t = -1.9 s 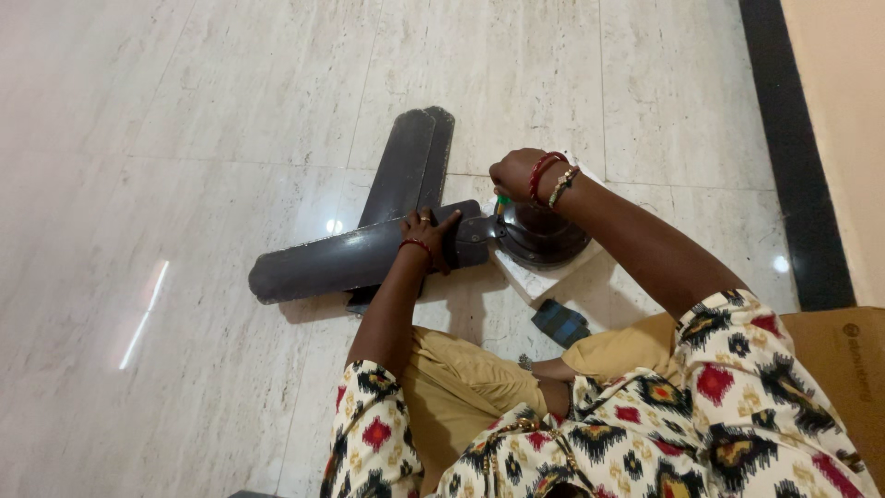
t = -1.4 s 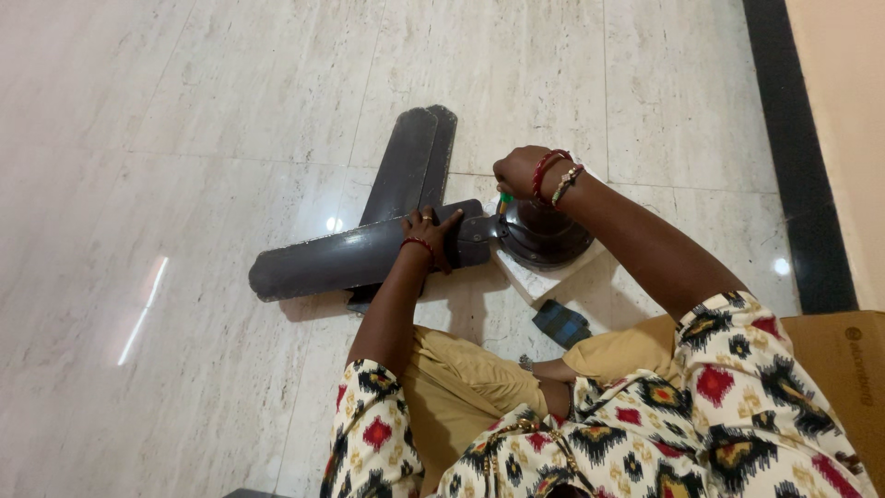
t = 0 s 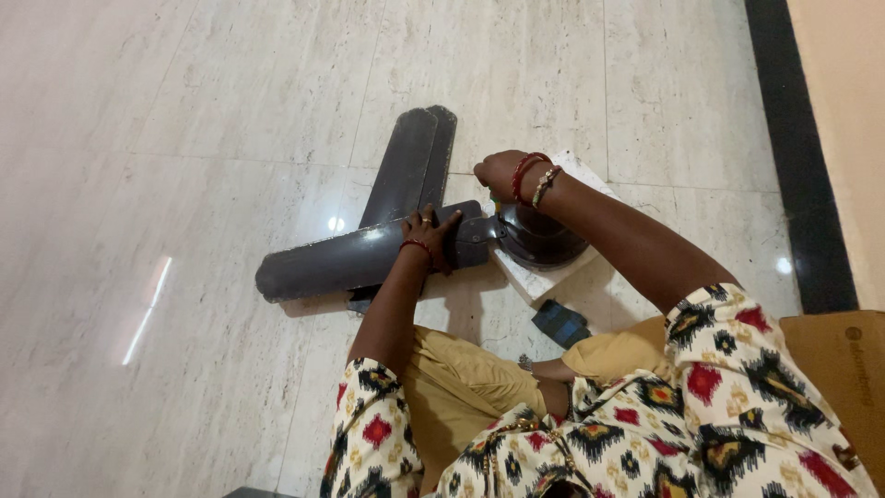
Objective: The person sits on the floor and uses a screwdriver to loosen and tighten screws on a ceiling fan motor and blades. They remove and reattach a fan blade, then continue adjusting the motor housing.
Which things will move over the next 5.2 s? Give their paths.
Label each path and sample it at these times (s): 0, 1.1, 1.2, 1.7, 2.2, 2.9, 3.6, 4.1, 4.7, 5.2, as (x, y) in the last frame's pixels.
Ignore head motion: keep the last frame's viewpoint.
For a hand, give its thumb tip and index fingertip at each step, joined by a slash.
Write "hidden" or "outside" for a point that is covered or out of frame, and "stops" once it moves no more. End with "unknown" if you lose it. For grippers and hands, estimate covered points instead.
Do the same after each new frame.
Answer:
green screwdriver with yellow collar: (495, 195) (493, 191) (493, 191) (494, 193) (494, 191) (489, 174) (517, 168) (507, 177) (497, 174) (487, 176)
left hand: (446, 280)/(460, 211) (438, 223)/(422, 207) (437, 223)/(423, 211) (435, 227)/(423, 214) (434, 233)/(424, 215) (441, 234)/(427, 211) (454, 232)/(437, 204) (475, 223)/(460, 197) (498, 197)/(488, 181) (496, 196)/(485, 186)
right hand: (496, 190)/(489, 183) (491, 193)/(486, 176) (492, 193)/(487, 177) (494, 187)/(493, 175) (499, 185)/(493, 174) (465, 160)/(480, 180) (505, 146)/(511, 167) (490, 160)/(498, 177) (482, 150)/(489, 167) (473, 168)/(481, 165)

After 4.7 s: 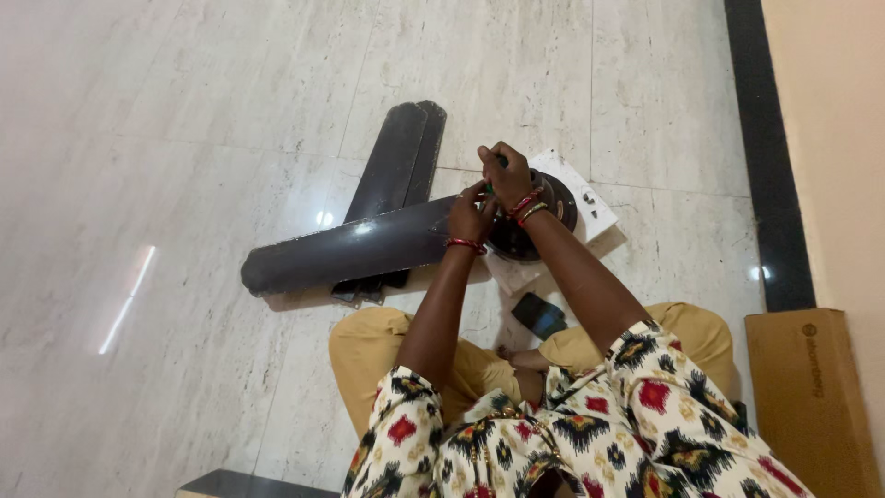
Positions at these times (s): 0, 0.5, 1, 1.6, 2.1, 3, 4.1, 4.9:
green screwdriver with yellow collar: (495, 174) (485, 176) (483, 181) stops
right hand: (481, 150)/(488, 167) (472, 168)/(479, 165) (483, 187)/(470, 162) (489, 187)/(469, 162) (491, 186)/(471, 161) (491, 187)/(470, 161) (487, 188)/(470, 164) (481, 195)/(471, 169)

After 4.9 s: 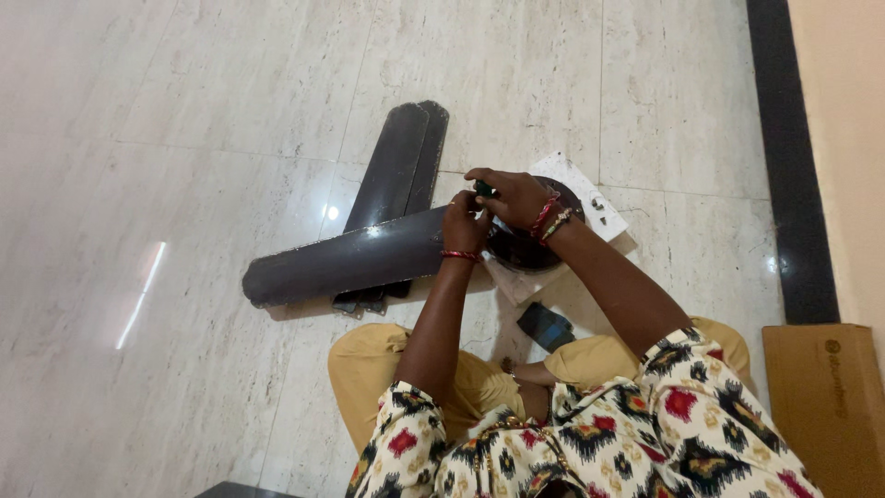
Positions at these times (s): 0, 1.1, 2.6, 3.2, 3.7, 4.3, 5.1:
green screwdriver with yellow collar: (481, 192) (482, 200) (643, 275) (619, 216) (601, 217) (563, 227) (550, 245)
left hand: (490, 204)/(479, 200) (486, 212)/(480, 203) (521, 302)/(509, 297) (530, 300)/(508, 284) (536, 304)/(508, 294) (438, 218)/(426, 209) (467, 228)/(459, 217)
right hand: (479, 200)/(469, 174) (474, 200)/(476, 183) (650, 258)/(669, 243) (608, 214)/(616, 204) (597, 212)/(603, 210) (543, 232)/(544, 220) (486, 233)/(487, 221)

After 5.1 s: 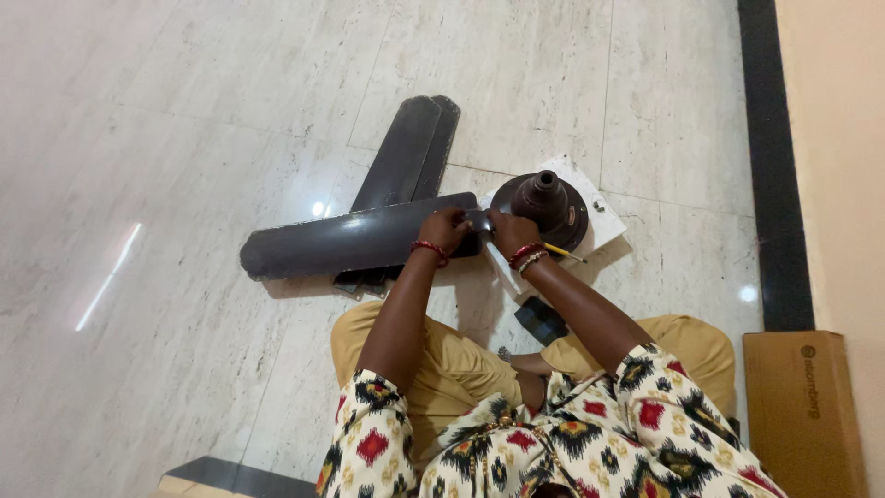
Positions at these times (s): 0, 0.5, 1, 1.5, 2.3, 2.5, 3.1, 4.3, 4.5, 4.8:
green screwdriver with yellow collar: (550, 248) (525, 254) (563, 237) (543, 212) (525, 208) (526, 209) (628, 244) (757, 252) (769, 253) (769, 253)
left hand: (470, 223)/(462, 213) (471, 227)/(464, 217) (494, 228)/(489, 219) (495, 226)/(498, 220) stops
right hand: (489, 230)/(491, 218) (502, 227)/(502, 210) (559, 236)/(563, 214) (550, 209)/(564, 175) (527, 203)/(541, 172) (528, 204)/(543, 172) (638, 239)/(660, 218) (707, 276)/(732, 272) (694, 267)/(719, 261) (686, 261)/(707, 260)

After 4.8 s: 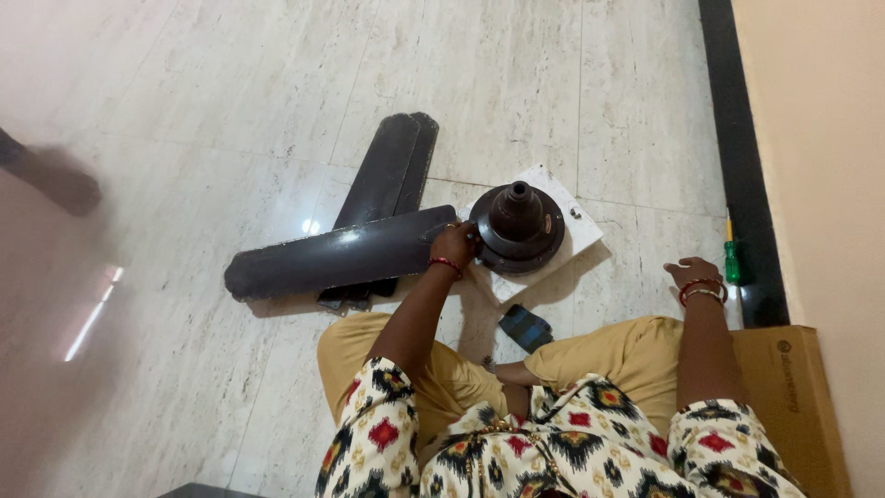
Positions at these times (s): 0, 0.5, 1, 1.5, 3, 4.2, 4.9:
small green screwdriver: hidden (74, 307) hidden hidden (499, 298) (518, 248) (536, 218)
left hand: (477, 237)/(476, 232) (482, 239)/(475, 225) (296, 259)/(280, 250) (377, 354)/(366, 351) (516, 308)/(507, 293) (515, 261)/(508, 238) (465, 234)/(467, 223)
right hand: (658, 262)/(678, 260) (654, 265)/(672, 263) (652, 265)/(665, 263) (646, 265)/(658, 265) (707, 234)/(717, 246) (520, 264)/(517, 230) (541, 222)/(548, 200)

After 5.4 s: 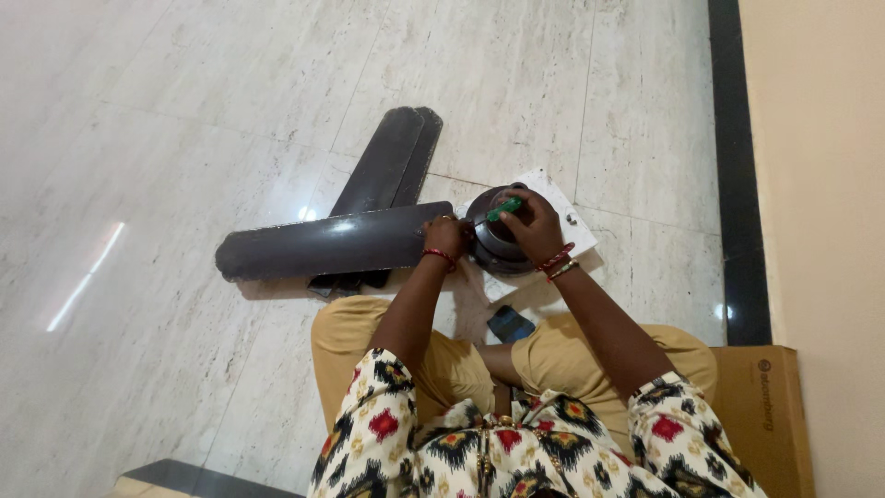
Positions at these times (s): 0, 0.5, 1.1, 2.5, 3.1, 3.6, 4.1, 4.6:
small green screwdriver: (499, 212) (499, 212) (491, 215) (478, 217) (475, 213) stops
left hand: (469, 234)/(471, 232) (470, 235)/(467, 232) (469, 235)/(470, 228) (471, 239)/(472, 235) (484, 222)/(472, 208) (478, 215)/(469, 204) (475, 229)/(467, 208) (481, 217)/(473, 210)
right hand: (503, 215)/(508, 194) (500, 216)/(506, 197) (489, 221)/(494, 203) (481, 221)/(477, 195) (480, 214)/(477, 197) (474, 213)/(476, 200) (478, 214)/(474, 199) (482, 214)/(479, 199)

